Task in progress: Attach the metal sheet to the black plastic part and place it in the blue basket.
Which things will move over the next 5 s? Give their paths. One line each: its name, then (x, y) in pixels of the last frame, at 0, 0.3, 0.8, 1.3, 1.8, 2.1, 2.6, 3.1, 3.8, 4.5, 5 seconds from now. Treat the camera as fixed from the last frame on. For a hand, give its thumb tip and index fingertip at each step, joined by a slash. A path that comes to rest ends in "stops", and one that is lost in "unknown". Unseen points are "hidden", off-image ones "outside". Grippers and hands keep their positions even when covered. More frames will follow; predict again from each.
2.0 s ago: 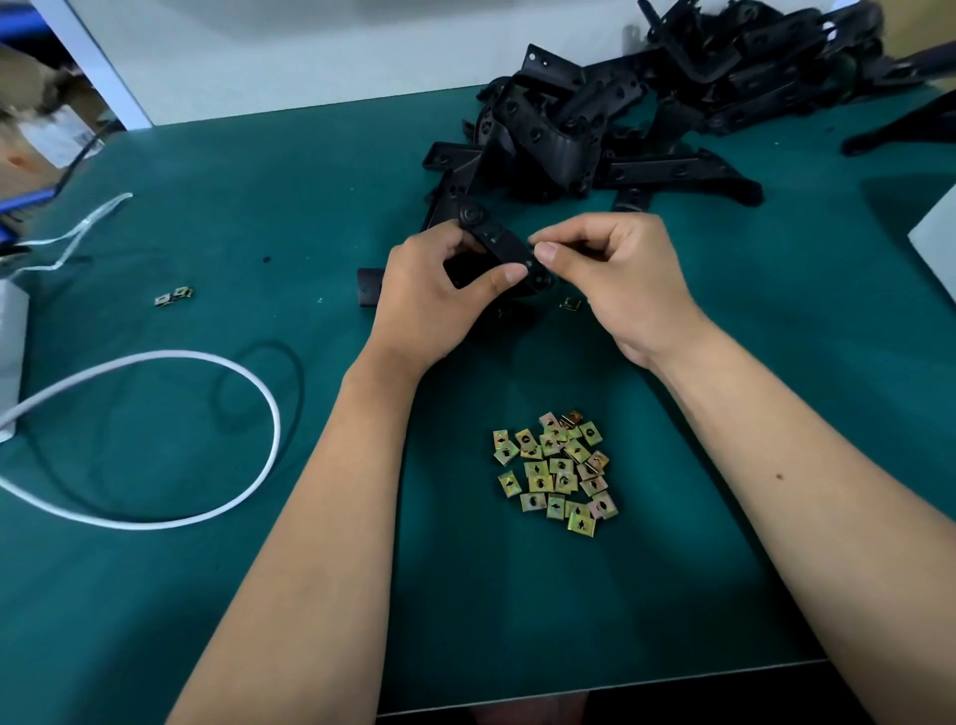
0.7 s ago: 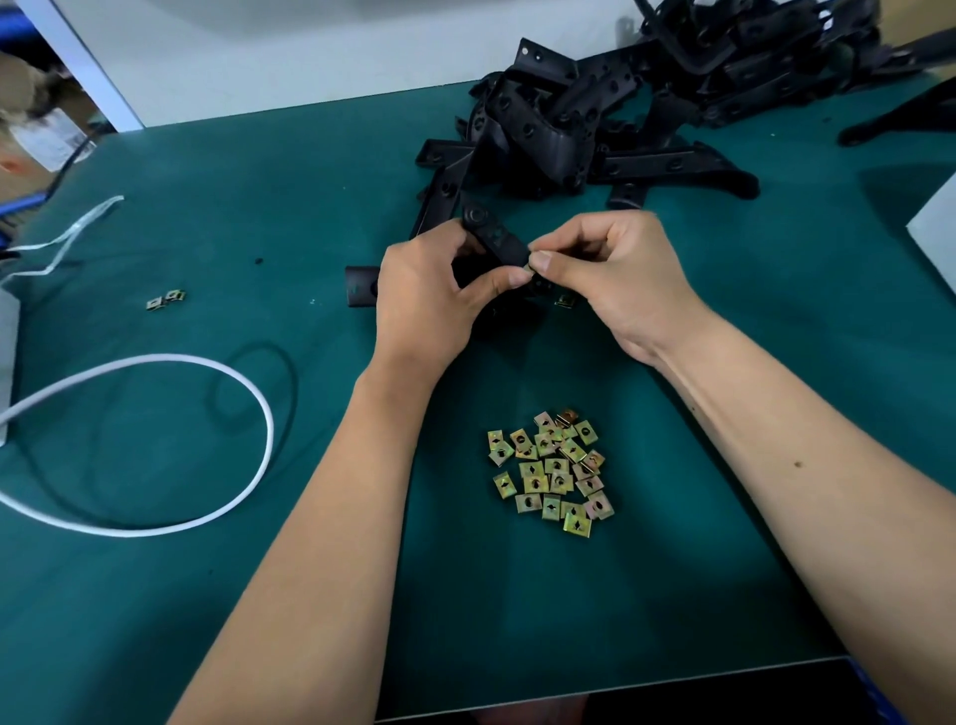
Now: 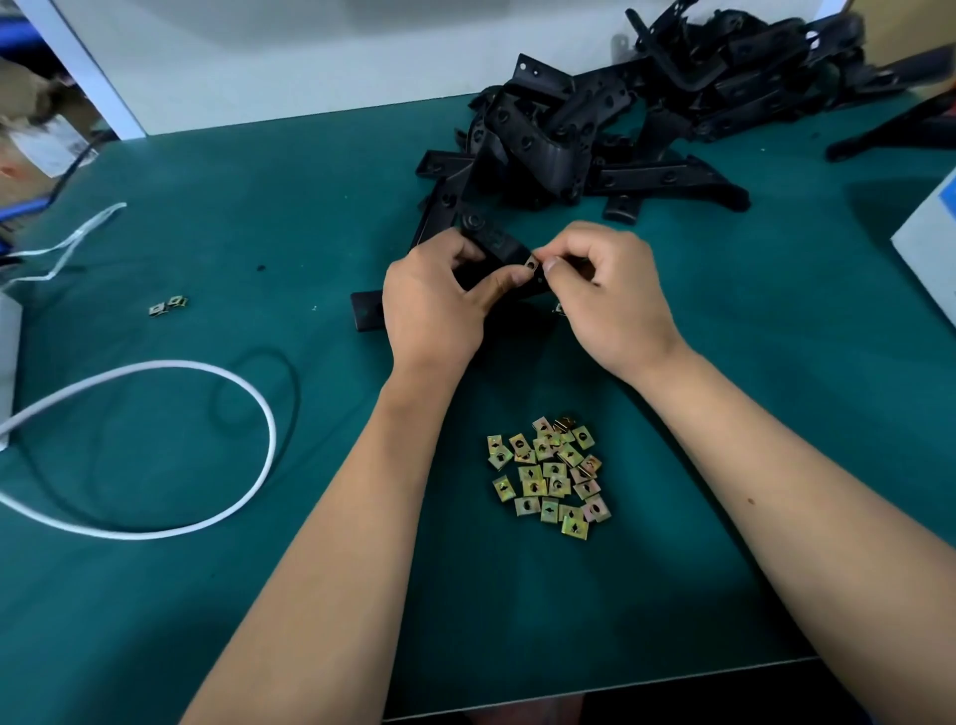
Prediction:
black plastic bracket: (500, 257) (495, 252) (504, 267) (534, 263) (538, 263) (541, 264) (529, 259) (523, 263) (826, 236) outside hidden
small brass metal clip: (532, 263) (527, 254) (527, 265) (565, 284) (570, 289) (573, 293) (567, 276) hidden hidden hidden hidden
small brass metal clip: (559, 308) (559, 308) (558, 276) (557, 239) (554, 241) (558, 243) (540, 239) (533, 243) hidden hidden hidden
left hand: (529, 263)/(488, 271) (523, 249)/(485, 268) (510, 249)/(485, 289) (549, 270)/(533, 280) (557, 272)/(533, 284) (560, 274)/(530, 284) (556, 257)/(518, 283) (555, 257)/(520, 285) (841, 250)/(801, 274) outside outside
right hand: (554, 260)/(533, 266) (559, 251)/(534, 255) (564, 293)/(567, 295) (570, 239)/(558, 227) (564, 237)/(558, 229) (567, 240)/(560, 232) (567, 230)/(542, 230) (557, 239)/(555, 261) (881, 204)/(838, 235) outside outside

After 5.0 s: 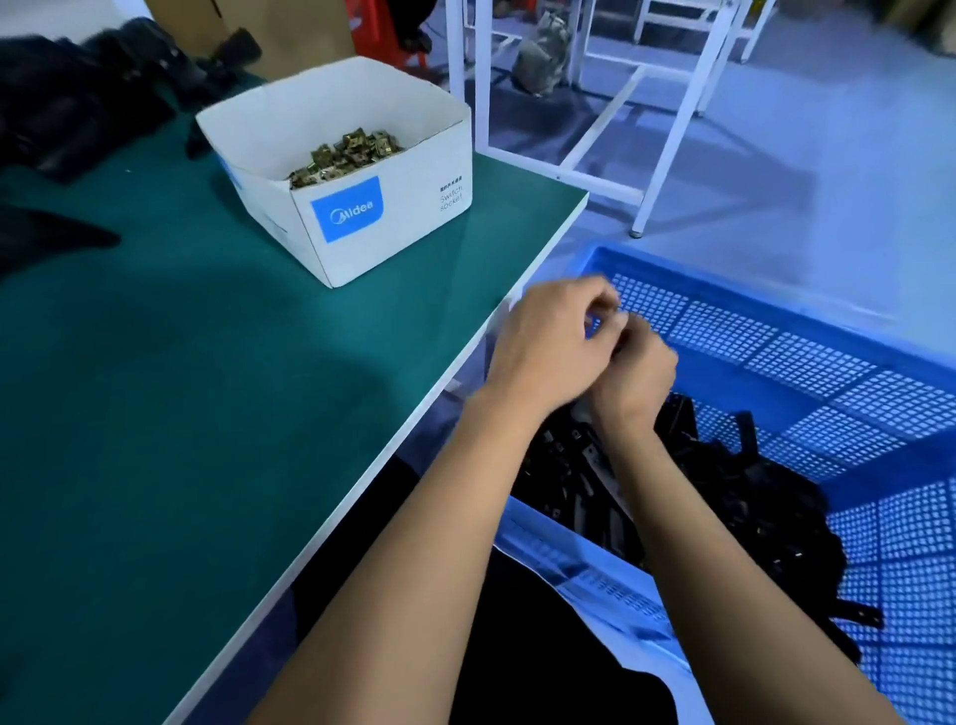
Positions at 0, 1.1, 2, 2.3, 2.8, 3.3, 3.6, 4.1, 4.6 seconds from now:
left hand: (614, 317)/(614, 313) outside outside outside outside outside outside outside outside
right hand: (609, 325)/(602, 335) outside outside outside outside outside outside outside outside

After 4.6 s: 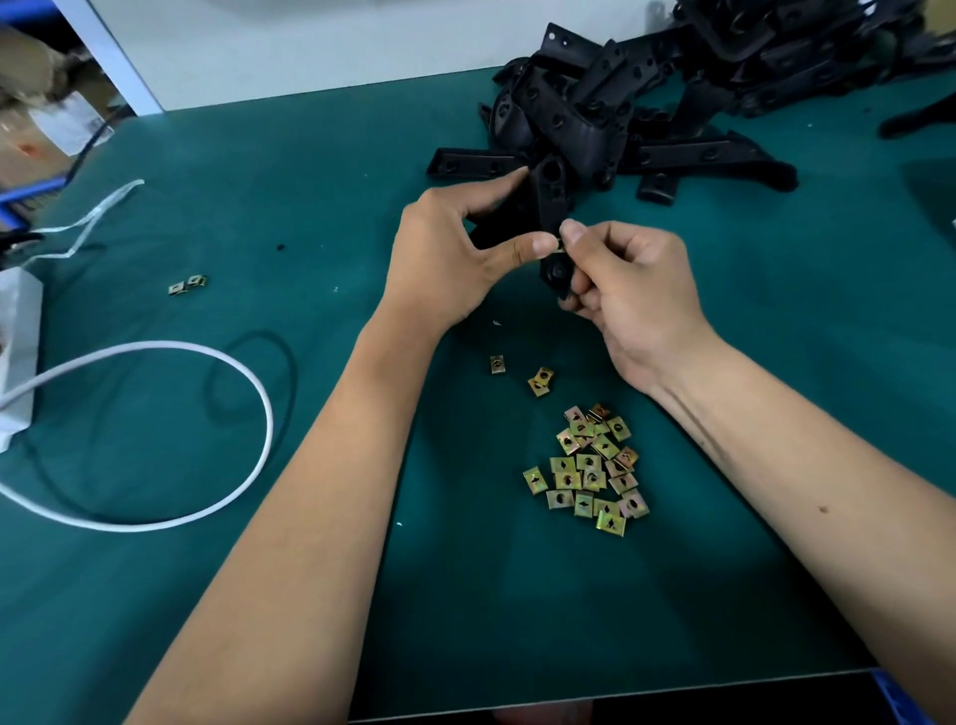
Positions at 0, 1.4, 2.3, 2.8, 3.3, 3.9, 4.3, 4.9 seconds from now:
black plastic bracket: (538, 218) (534, 248) (544, 268) (548, 253) (919, 184) outside outside hidden
small brass metal clip: (560, 245) (537, 279) (549, 301) (555, 274) hidden hidden hidden hidden
small brass metal clip: (497, 363) hidden (563, 253) (563, 226) outside hidden hidden hidden
left hand: (557, 236)/(521, 174) (528, 241)/(523, 196) (557, 263)/(551, 210) (534, 227)/(534, 181) (858, 163)/(929, 70) outside outside outside
right hand: (565, 229)/(566, 268) (576, 240)/(577, 238) (569, 251)/(607, 221) (616, 234)/(591, 231) (897, 219)/outside outside outside outside

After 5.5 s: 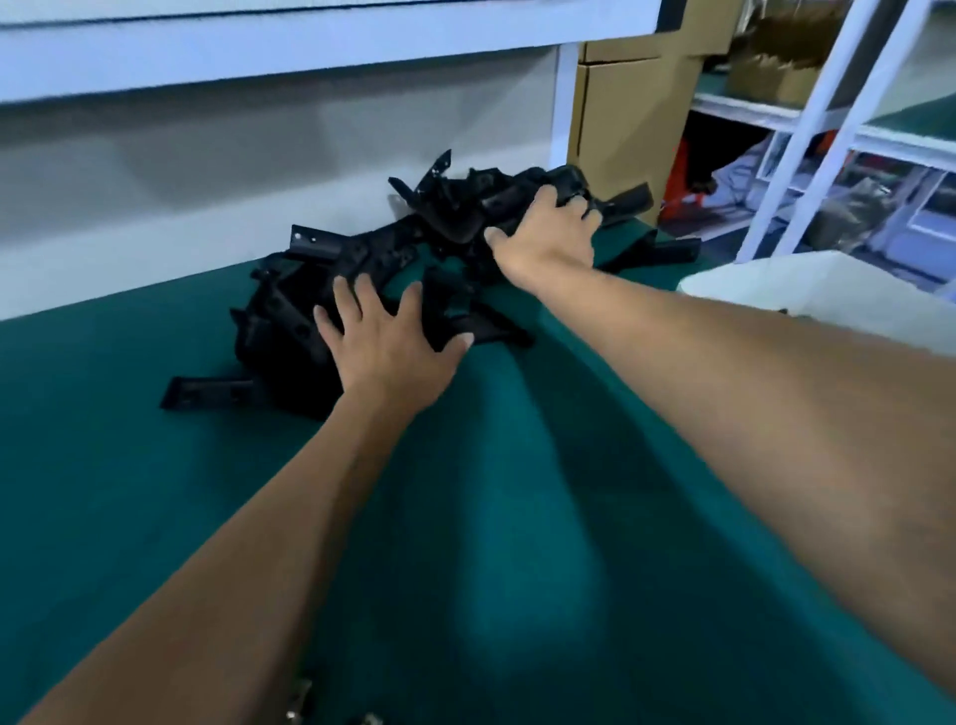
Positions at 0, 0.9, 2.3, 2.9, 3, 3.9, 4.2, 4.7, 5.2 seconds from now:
black plastic bracket: hidden hidden hidden hidden hidden (119, 458) (178, 523) (183, 539) (182, 559)
small brass metal clip: (301, 680) (301, 680) (301, 680) (301, 680) (301, 680) (301, 680) (298, 586) (288, 508) (271, 518)
pile of black plastic parts: (403, 277) (319, 315) (309, 276) (229, 347) (222, 358) stops
small bunch of black plastic parts: (645, 232) (645, 232) (537, 259) (346, 278) (391, 288) hidden hidden hidden hidden
left hand: (470, 333)/(414, 293) (400, 292)/(357, 271) (530, 259)/(513, 249) (312, 288)/(330, 279) (274, 321)/(293, 317) (158, 516)/(21, 425) (205, 546)/(141, 449) (224, 567)/(169, 439) (232, 592)/(177, 452)
right hand: (488, 227)/(541, 205) (349, 220)/(373, 224) (525, 273)/(541, 263) (399, 290)/(392, 291) (422, 261)/(407, 256) (303, 723)/(269, 694) (293, 606)/(290, 600) (293, 516)/(288, 507) (281, 524)/(275, 514)

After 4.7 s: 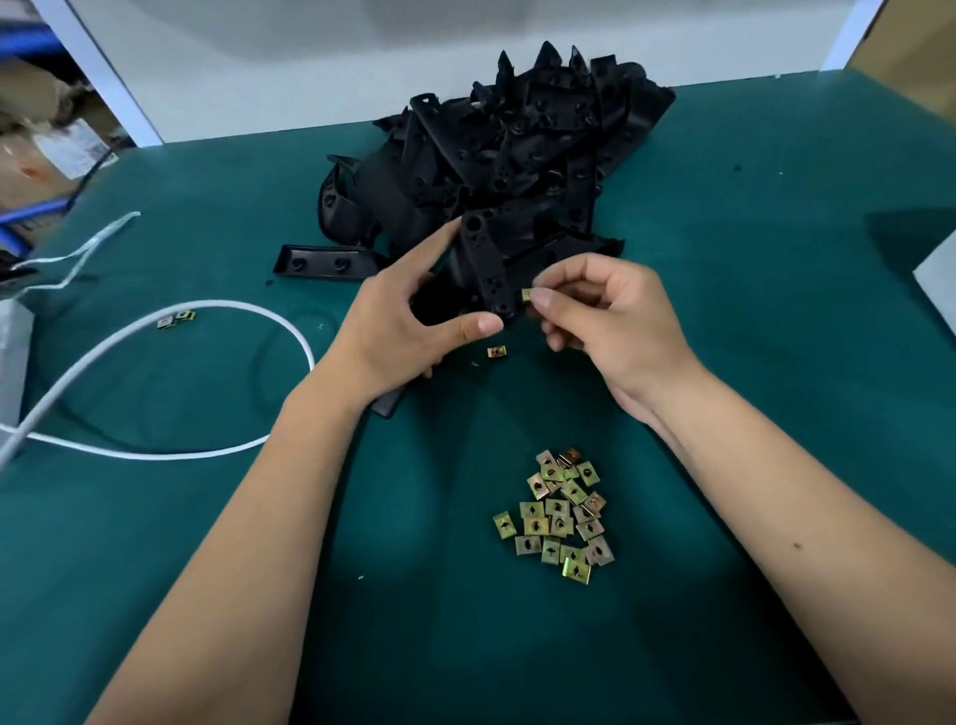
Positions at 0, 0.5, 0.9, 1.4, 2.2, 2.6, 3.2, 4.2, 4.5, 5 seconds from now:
black plastic bracket: (466, 284) (473, 292) (476, 295) (483, 297) (460, 285) (462, 288) (459, 284) (502, 308) stops
small brass metal clip: (529, 296) (517, 297) (517, 301) (512, 305) (486, 266) (491, 274) (488, 275) (530, 326) stops
small brass metal clip: (496, 351) (496, 351) (496, 351) (496, 351) (496, 351) (496, 351) (517, 336) (541, 279) (538, 282) (540, 287)
left hand: (502, 306)/(463, 211) (509, 321)/(479, 214) (505, 331)/(474, 227) (519, 333)/(486, 226) (492, 287)/(465, 218) (495, 295)/(470, 220) (486, 300)/(461, 227) (522, 354)/(512, 243) (522, 352)/(508, 240) (528, 359)/(512, 241)
right hand: (535, 301)/(534, 292) (528, 302)/(526, 291) (523, 306)/(525, 301) (518, 302)/(529, 281) (488, 352)/(501, 344) (492, 348)/(505, 351) (512, 327)/(523, 327) (548, 279)/(549, 276) (546, 283)/(548, 277) (549, 287)/(557, 261)

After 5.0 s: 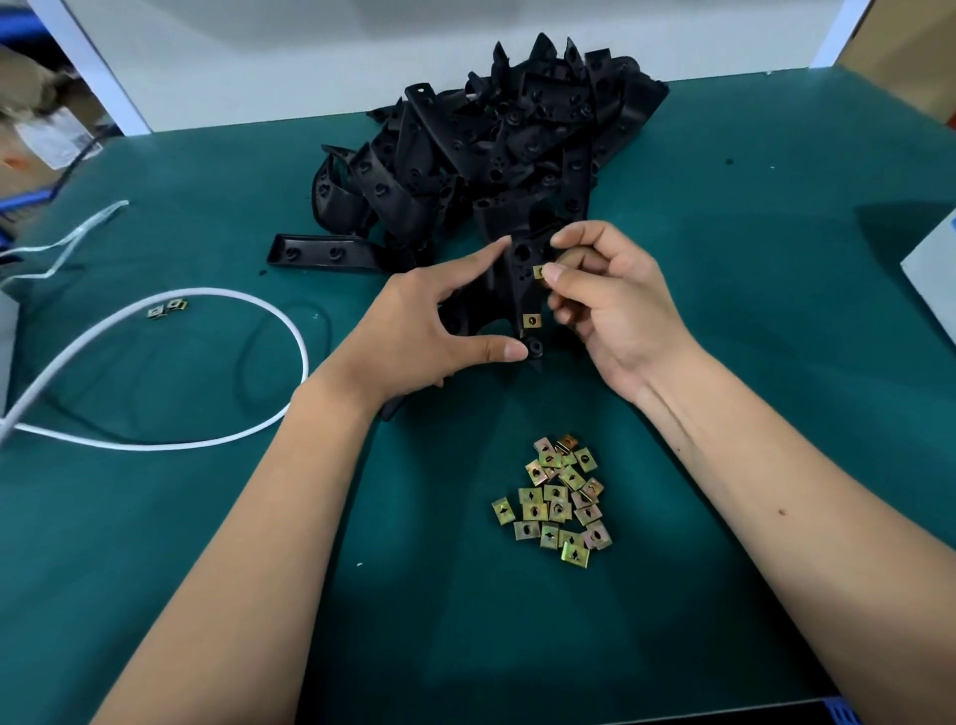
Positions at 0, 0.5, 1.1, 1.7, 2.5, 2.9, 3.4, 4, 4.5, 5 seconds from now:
black plastic bracket: (502, 299) (504, 302) (498, 296) (475, 279) (532, 278) outside outside outside hidden hidden
small brass metal clip: (532, 320) (536, 323) (533, 314) (515, 279) hidden hidden hidden hidden hidden hidden
small brass metal clip: (539, 272) (534, 275) (525, 269) (495, 240) (553, 256) outside hidden hidden hidden hidden
left hand: (526, 346)/(510, 229) (532, 351)/(511, 232) (534, 340)/(505, 225) (505, 305)/(477, 222) (558, 325)/(521, 219) outside outside outside (879, 297)/(902, 286) (429, 261)/(429, 248)
right hand: (546, 276)/(554, 249) (541, 281)/(560, 268) (547, 268)/(524, 285) (543, 269)/(519, 282) (547, 267)/(552, 285) outside outside outside (883, 335)/(865, 329) (461, 299)/(484, 238)

